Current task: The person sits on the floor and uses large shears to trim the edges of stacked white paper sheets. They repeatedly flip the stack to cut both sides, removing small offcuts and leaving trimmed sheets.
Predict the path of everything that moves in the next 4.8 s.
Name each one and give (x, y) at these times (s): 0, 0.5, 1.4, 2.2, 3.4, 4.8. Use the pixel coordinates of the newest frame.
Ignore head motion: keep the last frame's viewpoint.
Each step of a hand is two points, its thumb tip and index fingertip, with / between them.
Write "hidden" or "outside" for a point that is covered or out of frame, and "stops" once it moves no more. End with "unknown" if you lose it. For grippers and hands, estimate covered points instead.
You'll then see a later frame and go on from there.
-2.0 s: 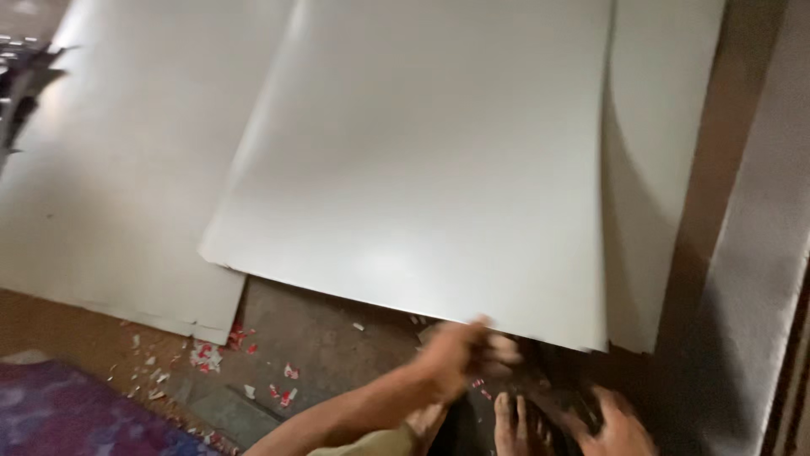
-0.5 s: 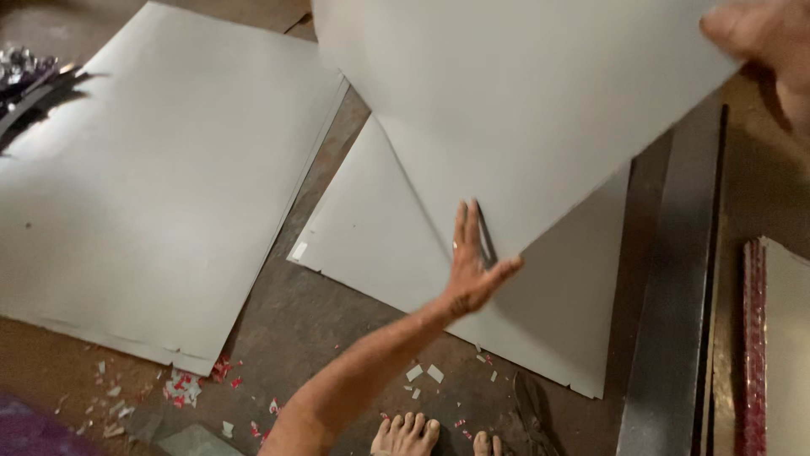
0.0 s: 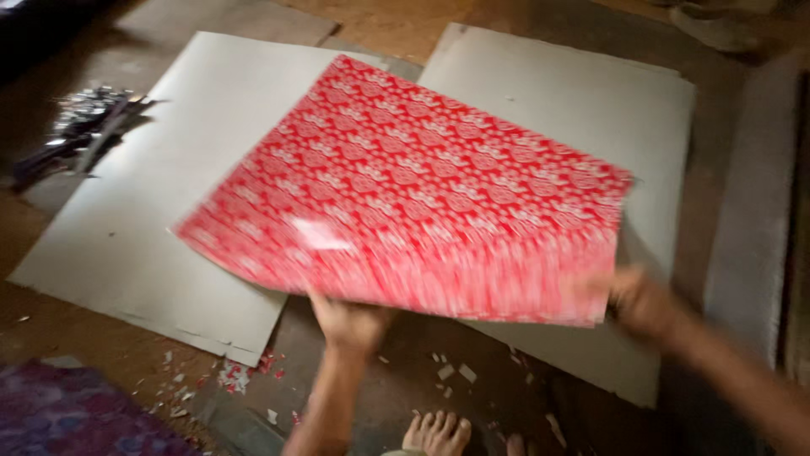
red patterned sheet with white back: (411, 203) (451, 226) (427, 227) (453, 280) (425, 285) (435, 279)
small notched metal template: hidden hidden hidden hidden (389, 372) (536, 400)
left hand: (307, 279)/(352, 244) (370, 324)/(375, 333) (464, 445)/(458, 439) (336, 320)/(336, 327) (442, 424)/(438, 418) (513, 404)/(521, 392)
right hand: (600, 290)/(583, 295) (638, 373)/(645, 339) (658, 401)/(650, 403) (642, 412)/(642, 413) outside (549, 423)/(556, 416)

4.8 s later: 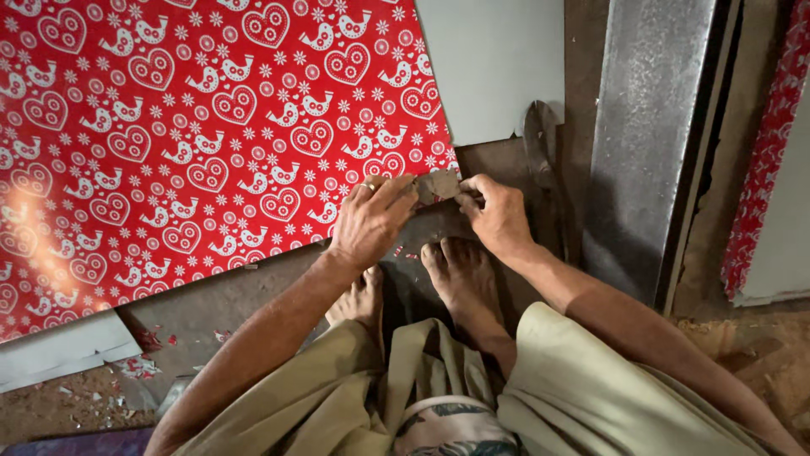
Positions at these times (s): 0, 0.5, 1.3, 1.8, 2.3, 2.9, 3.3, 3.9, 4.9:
large metal shears: (547, 177) (547, 177) (543, 206) (490, 205) (470, 183) (466, 187) (469, 193) (471, 193) (465, 208)
small notched metal template: (434, 187) (433, 187) (440, 131) stops
left hand: (409, 212)/(411, 195) (394, 217)/(407, 201) (414, 163)/(417, 153) (420, 161)/(422, 154) (421, 161)/(428, 150) (420, 167)/(423, 153) (411, 166)/(420, 148) (415, 169)/(413, 156) (410, 163)/(414, 153)
right hand: (459, 198)/(463, 186) (460, 196)/(463, 184) (540, 282)/(556, 273) (535, 285)/(524, 266) (506, 262)/(501, 249) (486, 253)/(479, 247) (492, 274)/(489, 265) (509, 278)/(491, 239) (512, 296)/(490, 249)

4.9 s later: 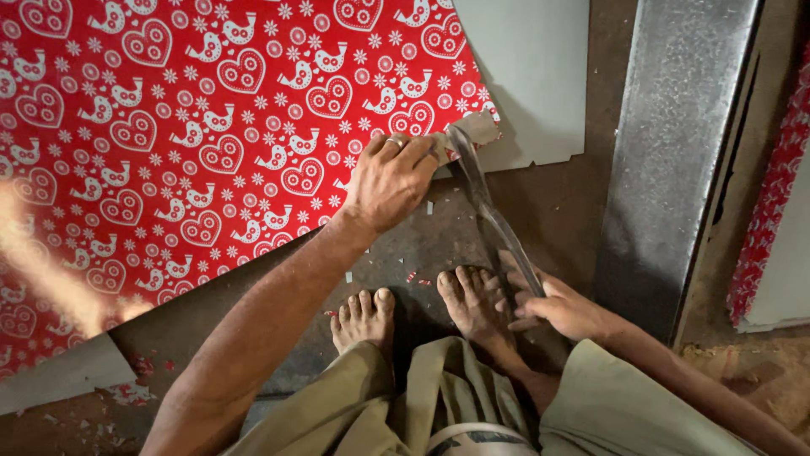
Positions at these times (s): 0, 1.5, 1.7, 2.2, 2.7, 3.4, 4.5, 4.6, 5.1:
red patterned sheet with white back: (215, 133) (214, 139) (214, 139) (217, 136) (217, 133) (221, 136) (239, 184) stops
large metal shears: (490, 218) (483, 211) (477, 207) (473, 200) (493, 212) (493, 205) (528, 203) (524, 206) (526, 219)
small notched metal template: (461, 137) (390, 75) (351, 120) stops
left hand: (426, 168)/(431, 159) (382, 135)/(355, 116) (443, 230)/(433, 234) (423, 158)/(439, 168) (420, 165)/(437, 168) (418, 173)/(437, 179) (446, 237)/(460, 239) (446, 235)/(461, 239) (438, 235)/(442, 243)
right hand: (525, 307)/(502, 257) (508, 298)/(491, 245) (501, 292)/(484, 242) (489, 290)/(481, 235) (525, 308)/(500, 250) (511, 285)/(499, 231) (581, 209)/(584, 181) (582, 211)/(590, 191) (590, 225)/(579, 214)

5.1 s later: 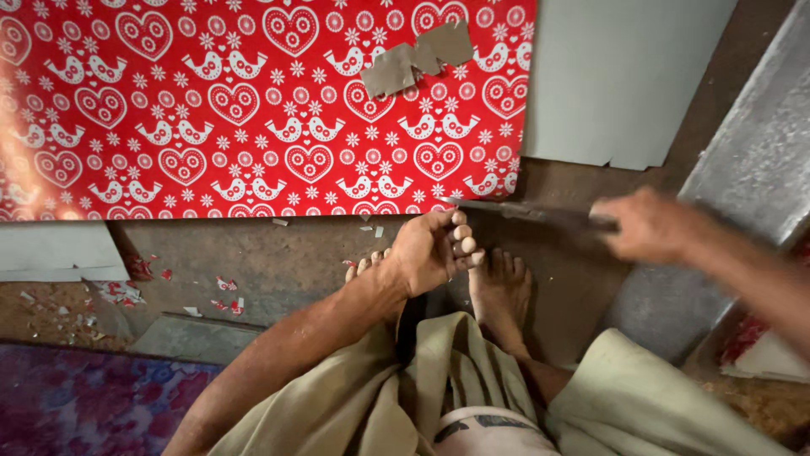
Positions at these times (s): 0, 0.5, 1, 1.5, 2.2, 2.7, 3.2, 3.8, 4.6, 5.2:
red patterned sheet with white back: (259, 101) (231, 81) (231, 81) (231, 81) (231, 81) outside outside hidden outside outside
large metal shears: (544, 217) (536, 271) (528, 223) (555, 198) (571, 176) hidden hidden hidden hidden (580, 213)
small notched metal template: (416, 60) (416, 60) (416, 60) (416, 60) (234, 235) hidden hidden hidden (265, 212) (265, 212)
left hand: (453, 212)/(456, 222) (429, 209)/(425, 189) (410, 190)/(432, 148) (410, 113)/(417, 95) (229, 222)/(213, 196) (201, 132)/(219, 152) (245, 216)/(187, 178) (119, 32)/outside outside (293, 56)/(300, 51)
right hand: (609, 240)/(599, 225) (567, 323)/(572, 304) (564, 273)/(566, 254) (563, 257)/(557, 270) (534, 202)/(524, 209) (473, 209)/(461, 205) (435, 48)/(431, 36) outside unknown

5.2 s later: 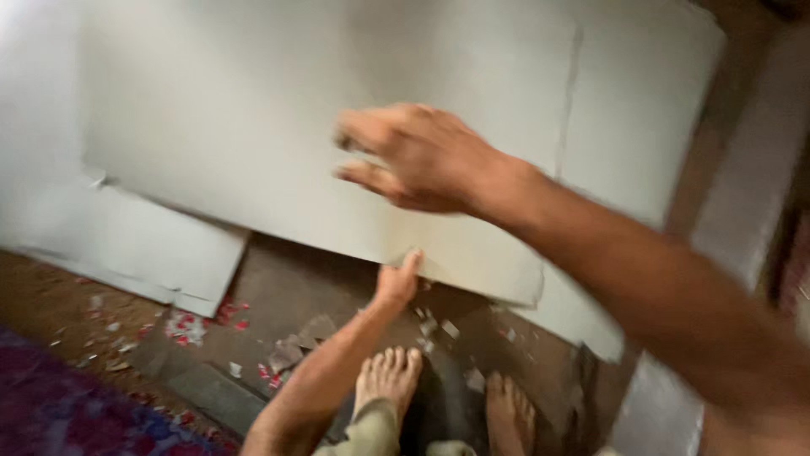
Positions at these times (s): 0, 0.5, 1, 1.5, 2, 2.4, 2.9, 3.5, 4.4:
red patterned sheet with white back: (323, 127) (452, 158) (401, 186) (403, 211) (432, 203) (505, 215) (556, 234) (554, 244) (512, 232)
small notched metal template: (301, 345) (301, 345) (304, 341) (306, 338) (293, 271) (463, 274) (491, 315) (498, 317) (502, 317)
left hand: (424, 242)/(420, 241) (432, 265)/(439, 272) (354, 334)/(342, 304) (304, 348)/(291, 331) (305, 317)/(298, 313) (472, 275)/(484, 265) (490, 327)/(500, 301) (496, 329)/(508, 305) (495, 313)/(501, 323)
right hand: (363, 183)/(368, 155) (598, 304)/(583, 313) (543, 314)/(544, 309) (547, 315)/(552, 311) (548, 317)/(550, 317) (544, 327)/(544, 323) (540, 329)/(540, 328) (541, 331)/(541, 331) (553, 333)/(554, 334)

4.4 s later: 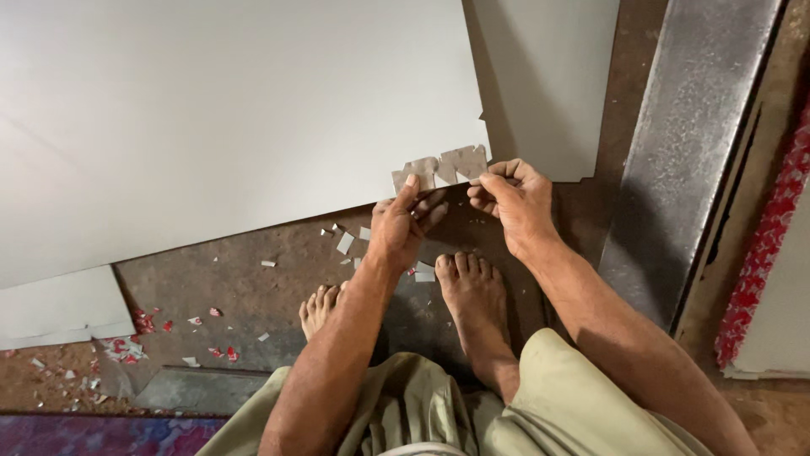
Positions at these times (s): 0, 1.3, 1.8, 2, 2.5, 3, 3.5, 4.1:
red patterned sheet with white back: (234, 114) (261, 96) (254, 101) (251, 100) (258, 103) (274, 102) (275, 102) (280, 105)
large metal shears: (552, 310) (516, 214) (500, 193) (502, 196) (502, 199) (510, 209) (509, 211) (512, 224)
small notched metal template: (439, 170) (467, 136) stops
left hand: (411, 180)/(426, 187) (438, 148)/(451, 154) (439, 147)/(453, 153) (440, 144)/(454, 150) (444, 144)/(451, 155) (437, 150)/(455, 153) (430, 151)/(452, 153) (441, 153)/(454, 158)
right hand: (485, 175)/(489, 173) (529, 306)/(553, 308) (506, 261)/(509, 249) (495, 255)/(495, 255) (506, 277)/(489, 243) (516, 294)/(510, 246) (516, 293)/(510, 245) (524, 309)/(510, 264)

